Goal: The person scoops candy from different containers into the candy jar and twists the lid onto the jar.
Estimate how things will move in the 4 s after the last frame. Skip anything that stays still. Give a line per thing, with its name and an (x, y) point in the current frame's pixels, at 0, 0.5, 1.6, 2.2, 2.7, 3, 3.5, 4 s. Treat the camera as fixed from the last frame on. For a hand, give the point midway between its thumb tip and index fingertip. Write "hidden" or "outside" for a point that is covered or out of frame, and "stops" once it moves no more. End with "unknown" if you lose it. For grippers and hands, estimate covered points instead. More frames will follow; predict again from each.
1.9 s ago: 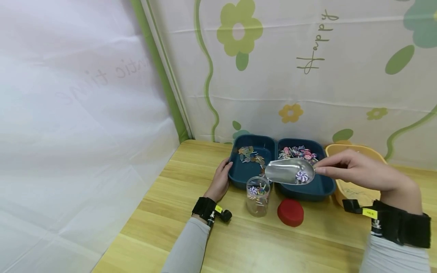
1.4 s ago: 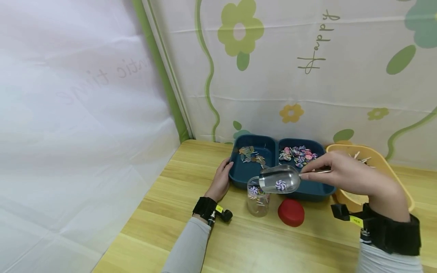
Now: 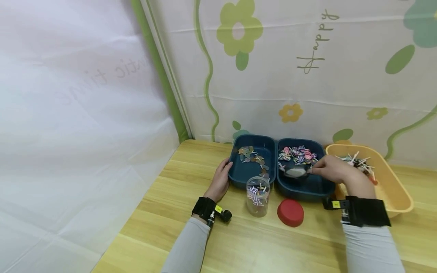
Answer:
metal scoop: (297, 171) (295, 172) (308, 157) (291, 178) (289, 182) (291, 181) (295, 180) (333, 174)
rainbow swirl lollipop: hidden hidden (317, 164) (301, 183) (287, 186) (272, 185) hidden hidden
right hand: (316, 175) (316, 176) (340, 167) (319, 180) (316, 183) (315, 183) (324, 181) (358, 178)

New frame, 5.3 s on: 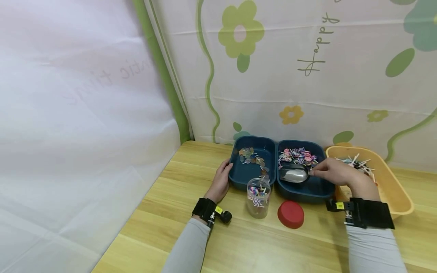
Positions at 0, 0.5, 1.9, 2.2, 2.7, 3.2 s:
metal scoop: (296, 174) (300, 171) (294, 164) (297, 161) (302, 149) hidden
right hand: (313, 176) (319, 177) (309, 169) (314, 169) (322, 161) unknown

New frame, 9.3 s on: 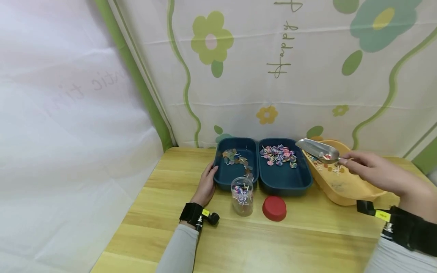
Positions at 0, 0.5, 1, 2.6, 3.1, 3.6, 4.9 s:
metal scoop: (320, 151) (281, 172) (270, 181) hidden hidden (334, 166) (317, 151)
right hand: (344, 165) (304, 177) (290, 184) unknown

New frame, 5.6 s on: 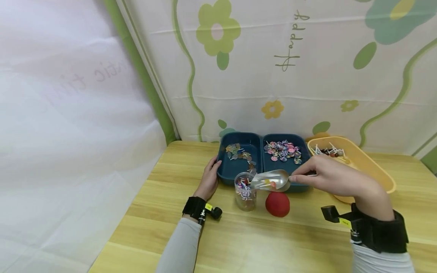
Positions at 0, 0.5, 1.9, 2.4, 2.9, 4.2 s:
metal scoop: (272, 180) (283, 178) hidden hidden hidden (326, 151)
right hand: (291, 184) (305, 181) unknown

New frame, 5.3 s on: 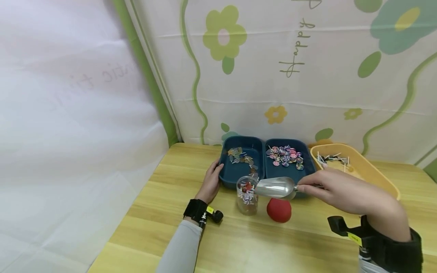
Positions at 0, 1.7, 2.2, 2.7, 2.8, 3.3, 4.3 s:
metal scoop: (277, 188) hidden (340, 166) (339, 168) (341, 167) (348, 155) (306, 169)

